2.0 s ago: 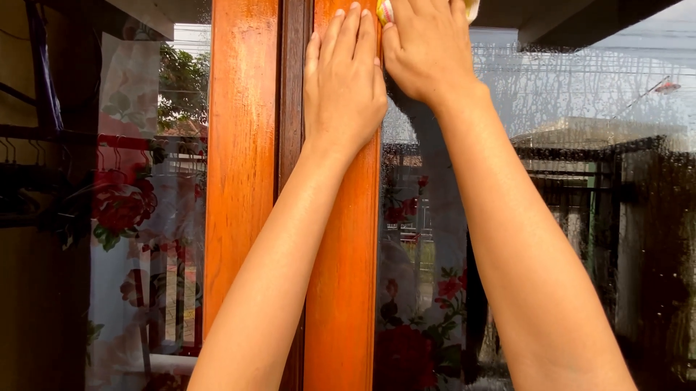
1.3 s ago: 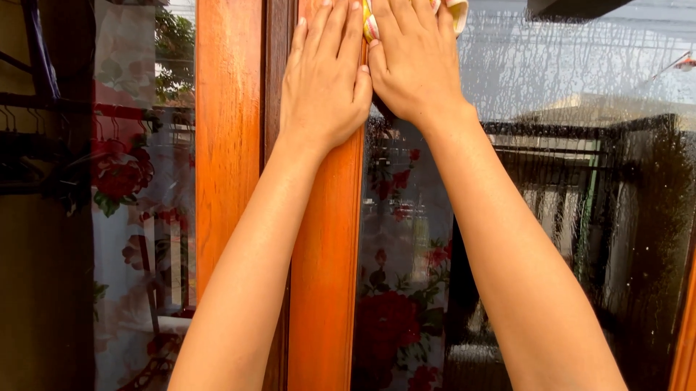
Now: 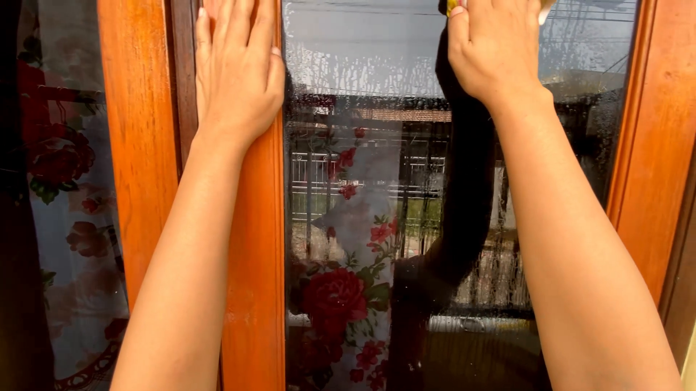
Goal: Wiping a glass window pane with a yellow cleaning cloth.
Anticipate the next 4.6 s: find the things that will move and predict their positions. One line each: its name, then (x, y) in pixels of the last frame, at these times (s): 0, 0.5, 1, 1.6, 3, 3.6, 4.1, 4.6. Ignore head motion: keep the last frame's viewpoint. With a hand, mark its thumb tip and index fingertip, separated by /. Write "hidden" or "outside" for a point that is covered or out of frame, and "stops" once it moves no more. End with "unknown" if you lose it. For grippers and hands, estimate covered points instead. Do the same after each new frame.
yellow cleaning cloth: hidden (592, 12) (630, 17) (620, 48) (499, 54) (390, 53) (331, 60) hidden
left hand: (269, 48)/outside (271, 51)/outside (271, 58)/(265, 10) (277, 70)/(269, 26) (283, 82)/(272, 34) (282, 93)/(272, 42) (271, 108)/(267, 53) (265, 119)/(259, 72)

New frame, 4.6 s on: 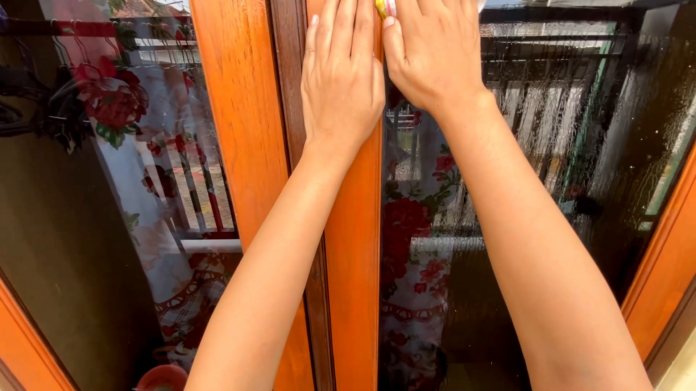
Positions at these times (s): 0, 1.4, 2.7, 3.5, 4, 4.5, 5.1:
yellow cleaning cloth: hidden (452, 65) outside outside outside (669, 80) (535, 77)
left hand: (363, 53)/outside (371, 90)/(362, 45) (372, 94)/(369, 43) (361, 105)/(370, 55) stops

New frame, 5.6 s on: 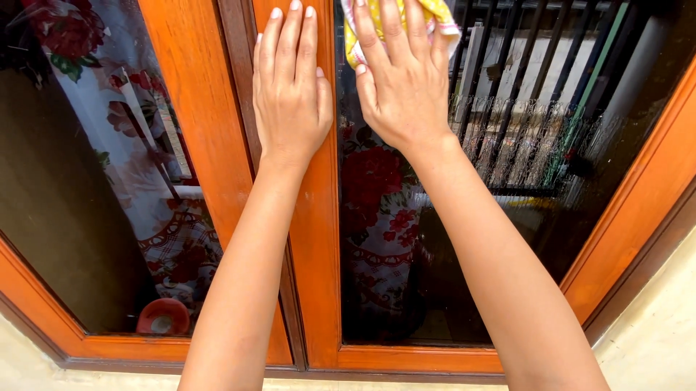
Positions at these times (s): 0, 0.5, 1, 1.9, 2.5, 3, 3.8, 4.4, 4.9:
yellow cleaning cloth: (399, 24) (372, 44) (370, 84) (445, 73) (535, 74) (632, 84) (654, 113) (638, 133) (589, 124)
left hand: (310, 69)/(307, 9) (311, 90)/(307, 36) (321, 111)/(316, 66) (320, 119)/(317, 72) (321, 119)/(319, 73) (323, 119)/(318, 74) (321, 122)/(319, 78) (324, 132)/(322, 91) (322, 133)/(320, 93)
right hand: (363, 64)/outside (344, 94)/(336, 35) (342, 127)/(340, 76) (415, 115)/(428, 62) (499, 111)/(530, 58) (585, 111)/(635, 65) (599, 143)/(644, 96) (585, 162)/(626, 116) (546, 156)/(578, 111)

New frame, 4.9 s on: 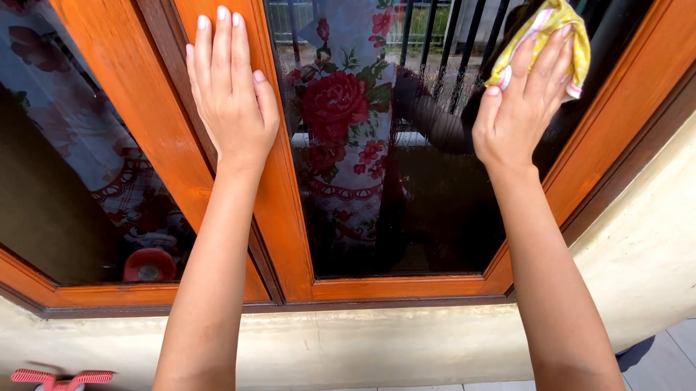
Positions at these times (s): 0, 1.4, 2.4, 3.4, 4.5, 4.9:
yellow cleaning cloth: (543, 48) (322, 60) (304, 122) (300, 83) (401, 105) (349, 118)
left hand: (250, 70)/(235, 19) (253, 91)/(238, 43) (249, 115)/(239, 77) (257, 129)/(247, 96) (255, 130)/(246, 94) (266, 132)/(248, 95)
right hand: (499, 87)/(533, 32) (296, 107)/(291, 53) (285, 158)/(277, 119) (281, 125)/(273, 77) (374, 136)/(390, 94) (328, 148)/(334, 109)

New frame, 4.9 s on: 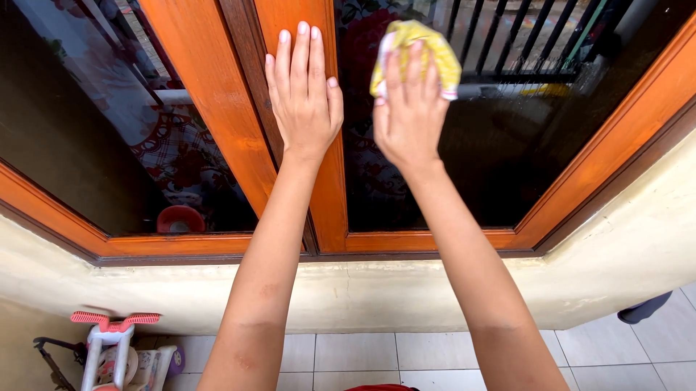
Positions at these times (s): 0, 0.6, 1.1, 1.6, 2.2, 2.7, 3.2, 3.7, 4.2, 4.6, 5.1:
yellow cleaning cloth: (415, 58) (486, 37) (526, 36) (484, 47) (616, 24) (667, 19) (640, 61) (616, 92) (621, 89) (597, 87) (533, 86)
left hand: (327, 75)/(313, 31) (327, 72)/(315, 26) (328, 73)/(318, 27) (331, 71)/(319, 30) (332, 72)/(318, 35) (333, 76)/(317, 39) (332, 79)/(316, 41) (332, 78)/(316, 41) (337, 81)/(319, 46) (336, 86)/(320, 50) (323, 98)/(318, 56)
right hand: (387, 94)/(401, 47) (451, 75)/(476, 26) (483, 69)/(522, 21) (451, 86)/(473, 37) (567, 54)/(622, 7) (613, 50)/(678, 7) (588, 85)/(646, 44) (568, 119)/(615, 81) (572, 112)/(622, 73) (552, 105)/(600, 70) (491, 109)/(527, 72)

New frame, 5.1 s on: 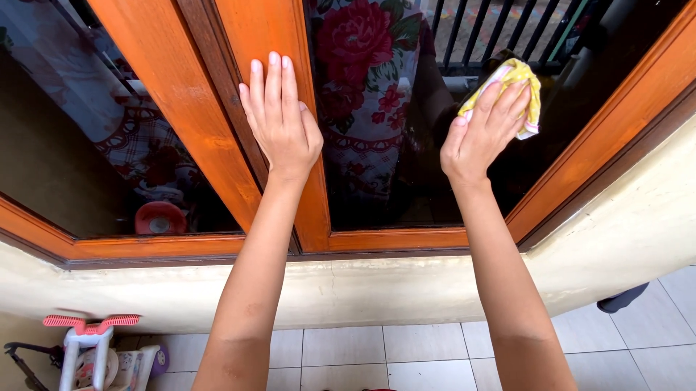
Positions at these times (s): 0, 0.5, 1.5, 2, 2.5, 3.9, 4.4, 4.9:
yellow cleaning cloth: (505, 92) (444, 98) (341, 101) (340, 125) (339, 144) (416, 132) (469, 133) (515, 132)
left hand: (291, 102)/(283, 59) (285, 109)/(281, 69) (287, 118)/(279, 84) (288, 125)/(281, 93) (299, 156)/(290, 129) (304, 154)/(292, 125) (313, 153)/(301, 125) (321, 154)/(308, 124)
right hand: (464, 114)/(499, 79) (403, 122)/(431, 83) (312, 131)/(310, 96) (314, 149)/(312, 117) (313, 167)/(313, 139) (383, 153)/(401, 126) (432, 151)/(456, 122) (477, 148)/(509, 120)

